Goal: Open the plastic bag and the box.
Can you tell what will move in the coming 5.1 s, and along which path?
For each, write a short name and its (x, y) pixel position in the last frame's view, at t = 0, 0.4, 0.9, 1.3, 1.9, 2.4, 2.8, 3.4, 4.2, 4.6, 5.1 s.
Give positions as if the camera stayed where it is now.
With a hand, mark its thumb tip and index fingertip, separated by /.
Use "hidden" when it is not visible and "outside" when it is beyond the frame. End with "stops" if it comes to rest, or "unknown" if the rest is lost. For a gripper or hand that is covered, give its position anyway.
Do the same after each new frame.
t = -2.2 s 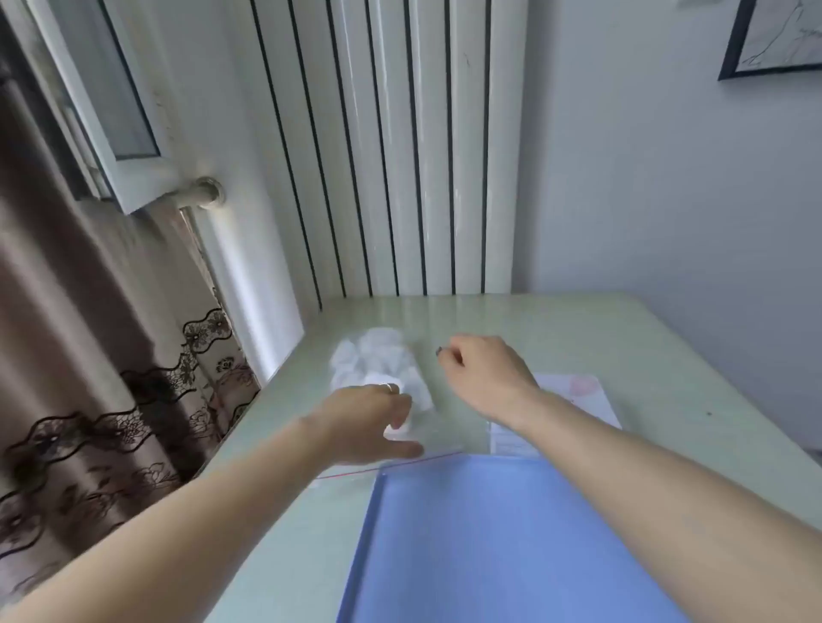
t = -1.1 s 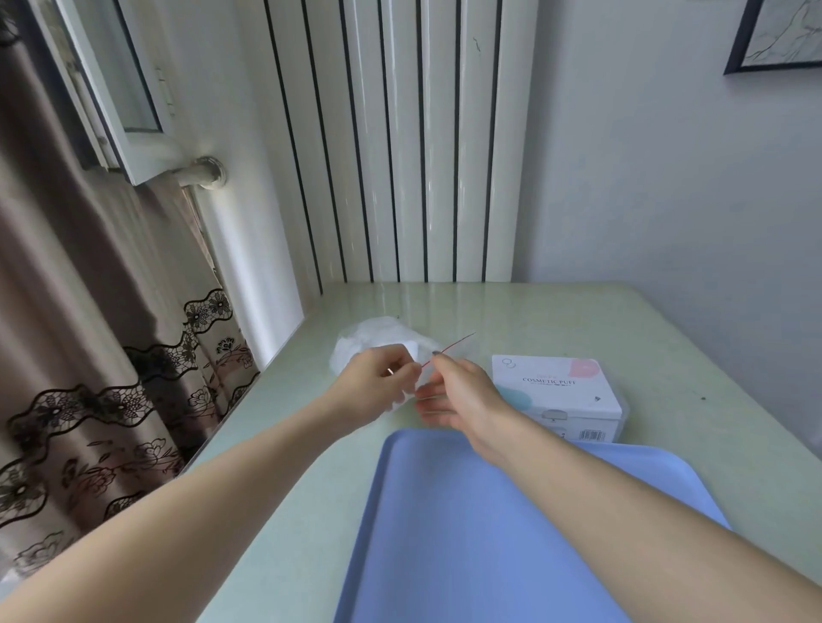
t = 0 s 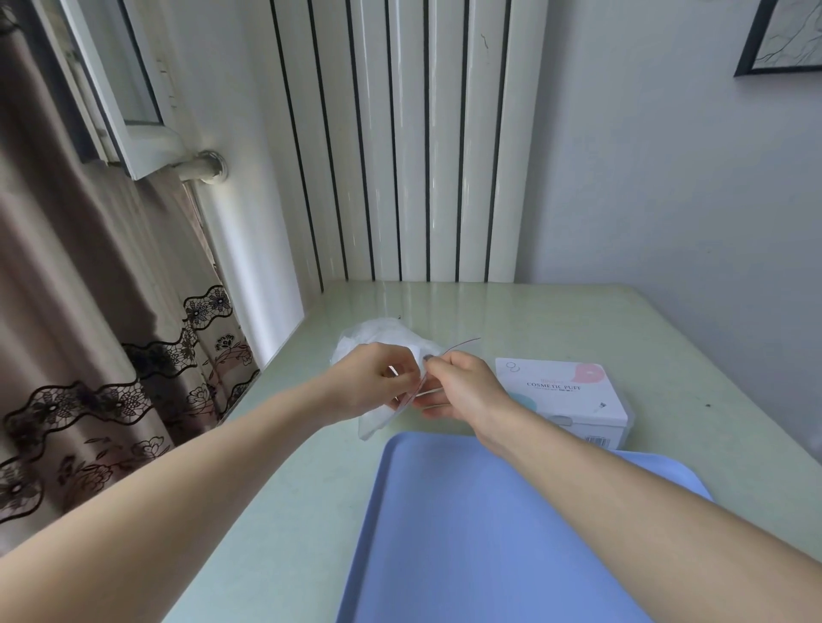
clear zip bag of cotton pads: (388, 340) (385, 338) (385, 339) (385, 339) (382, 339) (384, 334) (397, 369) (393, 365) (420, 375) stops
clear plastic box with labelled lid: (563, 399) (563, 399) (563, 399) (563, 399) (563, 399) (563, 399) (563, 399) (563, 399) (563, 399) (572, 405) (583, 405)
left hand: (412, 376)/(413, 390) (414, 377)/(410, 385) (401, 375)/(403, 383) (403, 376)/(406, 388) (404, 379)/(401, 387) (401, 365)/(398, 378) (376, 326)/(377, 337) (367, 306)/(363, 312) (520, 416)/(523, 358) (549, 420)/(522, 374) (560, 408)/(526, 384)
right hand: (426, 359)/(424, 373) (429, 360)/(431, 372) (427, 367)/(427, 376) (429, 379)/(428, 378) (424, 379)/(420, 378) (432, 374)/(435, 385) (430, 387)/(450, 401) (446, 395)/(460, 397) (578, 371)/(589, 346) (597, 379)/(606, 377) (634, 350)/(610, 381)

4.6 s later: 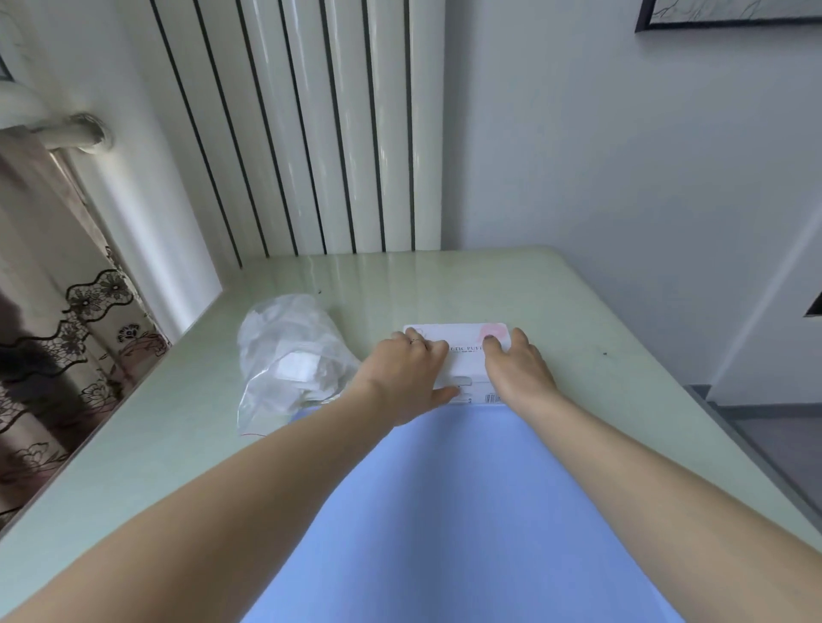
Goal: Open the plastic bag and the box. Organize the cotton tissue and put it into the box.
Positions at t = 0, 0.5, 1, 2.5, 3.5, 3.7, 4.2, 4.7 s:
clear zip bag of cotton pads: (293, 360) (293, 360) (293, 360) (273, 350) (285, 344) (280, 337) stops
clear plastic box with labelled lid: (465, 365) (471, 363) (449, 352) (426, 365) stops
stack of white cotton pads: hidden hidden hidden hidden (300, 383) (331, 330) (417, 325) (410, 362)
left hand: (452, 382)/(429, 338) (461, 369)/(431, 349) (393, 285)/(388, 285) (263, 357)/(242, 358) (246, 339)/(238, 319) (282, 269)/(286, 275) (366, 319)/(375, 328) (371, 344)/(392, 347)
right hand: (495, 338)/(509, 335) (526, 306)/(513, 338) (507, 367)/(508, 331) (326, 382)/(296, 360) (300, 383)/(304, 373) (332, 330)/(333, 322) (428, 318)/(434, 317) (412, 343)/(413, 342)

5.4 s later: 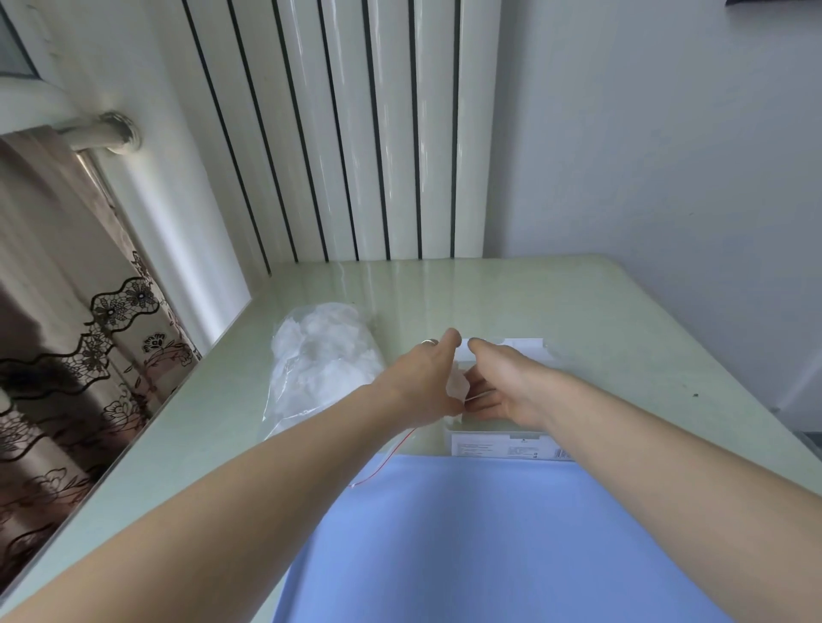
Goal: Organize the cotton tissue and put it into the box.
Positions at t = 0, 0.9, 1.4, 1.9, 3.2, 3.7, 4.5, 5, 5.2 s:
stack of white cotton pads: (457, 387) (461, 391) (447, 405) stops
stack of white cotton pads: hidden hidden hidden hidden (325, 419) (421, 370) (452, 360) (447, 371) (452, 366)
left hand: (459, 403)/(453, 354) (457, 396)/(446, 381) (359, 348)/(354, 324) (318, 363)/(300, 336) (296, 378)/(293, 355) (399, 359)/(397, 350) (385, 334)/(397, 319) (431, 352)/(445, 342) (433, 351)/(440, 339)
right hand: (474, 351)/(454, 388) (481, 356)/(451, 380) (448, 347)/(444, 377) (449, 339)/(454, 363) (367, 414)/(350, 414) (433, 372)/(422, 365) (471, 366)/(466, 360) stops

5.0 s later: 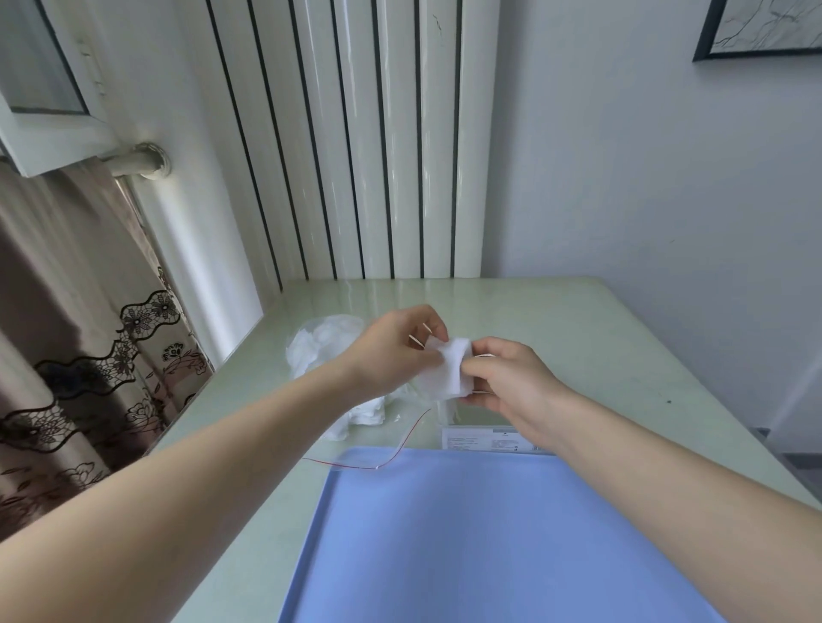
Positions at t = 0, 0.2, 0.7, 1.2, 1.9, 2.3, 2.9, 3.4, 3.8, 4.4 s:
clear zip bag of cotton pads: (331, 357) (331, 357) (331, 357) (331, 357) (331, 357) (331, 357) (331, 357) (331, 357) (331, 357) (339, 375)
stack of white cotton pads: (447, 411) (447, 411) (447, 411) (447, 411) (447, 411) (447, 411) (441, 397) stops
stack of white cotton pads: (444, 369) (449, 365) (453, 363) (461, 360) (495, 368) (465, 402) (452, 395) stops
left hand: (432, 354)/(443, 345) (433, 354)/(439, 343) (444, 338)/(438, 317) (456, 340)/(446, 319) (444, 353)/(430, 338) (436, 377)/(432, 358) (434, 376)/(435, 373) (454, 395)/(441, 365) (409, 344)/(401, 315) (318, 386)/(301, 373)
right hand: (463, 373)/(453, 366) (463, 368)/(456, 362) (467, 369)/(463, 360) (474, 361)/(464, 356) (506, 361)/(505, 362) (479, 394)/(480, 390) (458, 373)/(446, 382) (469, 365)/(448, 382) (473, 350)/(468, 368) (382, 431)/(358, 411)

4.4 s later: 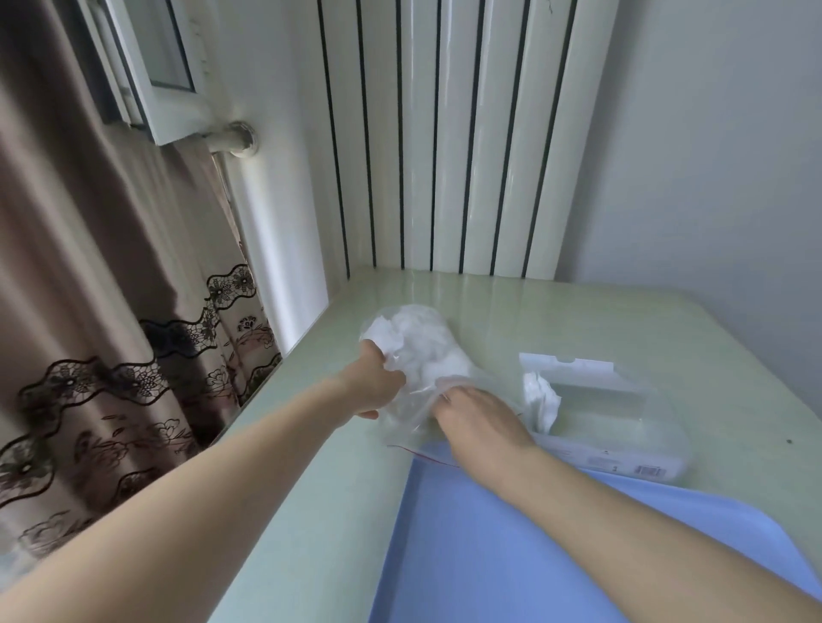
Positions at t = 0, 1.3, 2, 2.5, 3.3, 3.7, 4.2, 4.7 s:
clear zip bag of cotton pads: (421, 366) (432, 366) (454, 405) stops
stack of white cotton pads: hidden (444, 410) (535, 373) (545, 366) (568, 362) (558, 356) (563, 356) (559, 344)
left hand: (400, 375)/(382, 359) (395, 370)/(384, 341) (520, 329)/(530, 322) (511, 358)/(519, 340) (559, 322)/(534, 340) (524, 335)/(519, 331) (521, 327)/(512, 310) (541, 325)/(515, 322)
right hand: (464, 429)/(438, 405) (456, 416)/(448, 397) (546, 349)/(527, 365) (547, 362)/(540, 358) (574, 338)/(561, 337) (555, 339)/(566, 336) (564, 358)/(572, 338) (560, 355)/(566, 335)

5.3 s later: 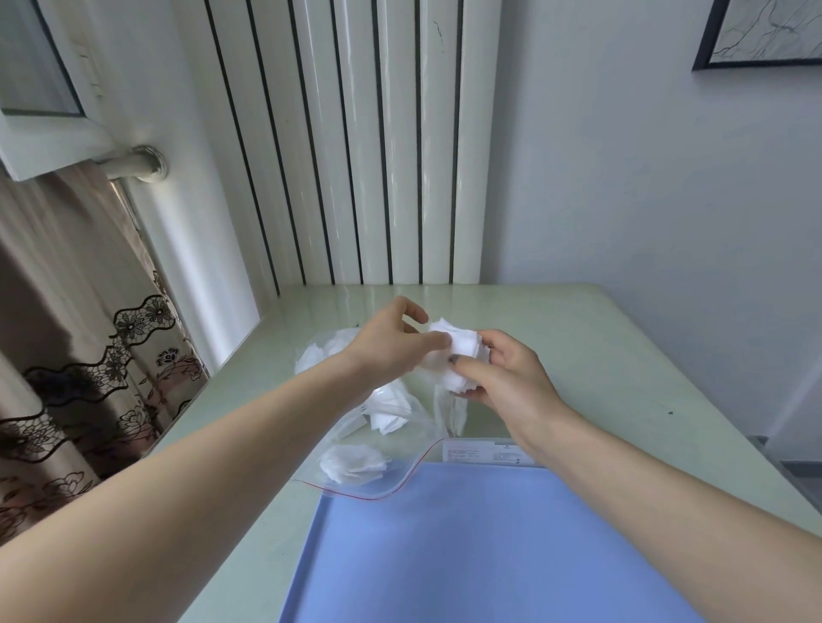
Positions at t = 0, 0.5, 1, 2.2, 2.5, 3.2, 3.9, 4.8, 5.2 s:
clear zip bag of cotton pads: (370, 417) (370, 417) (370, 417) (370, 417) (370, 417) (346, 394) (345, 402) (340, 380) (340, 380)
stack of white cotton pads: (456, 356) (465, 353) (510, 392) (462, 400) (469, 401) (469, 401) (469, 401) hidden hidden
stack of white cotton pads: (353, 464) (353, 464) (353, 464) (353, 464) (353, 464) (336, 468) (375, 457) (461, 372) (458, 362)
left hand: (448, 337)/(428, 322) (461, 343)/(458, 335) (446, 373)/(428, 358) (459, 407)/(439, 377) (459, 404)/(433, 364) (337, 409)/(301, 396) (334, 379)/(310, 363) (460, 370)/(440, 360) (475, 375)/(442, 359)
right hand: (452, 361)/(451, 344) (475, 346)/(459, 346) (506, 383)/(527, 373) (469, 361)/(455, 387) (477, 351)/(464, 380) (327, 477)/(327, 489) (376, 458)/(387, 455) (480, 358)/(446, 361) (478, 369)/(445, 369)

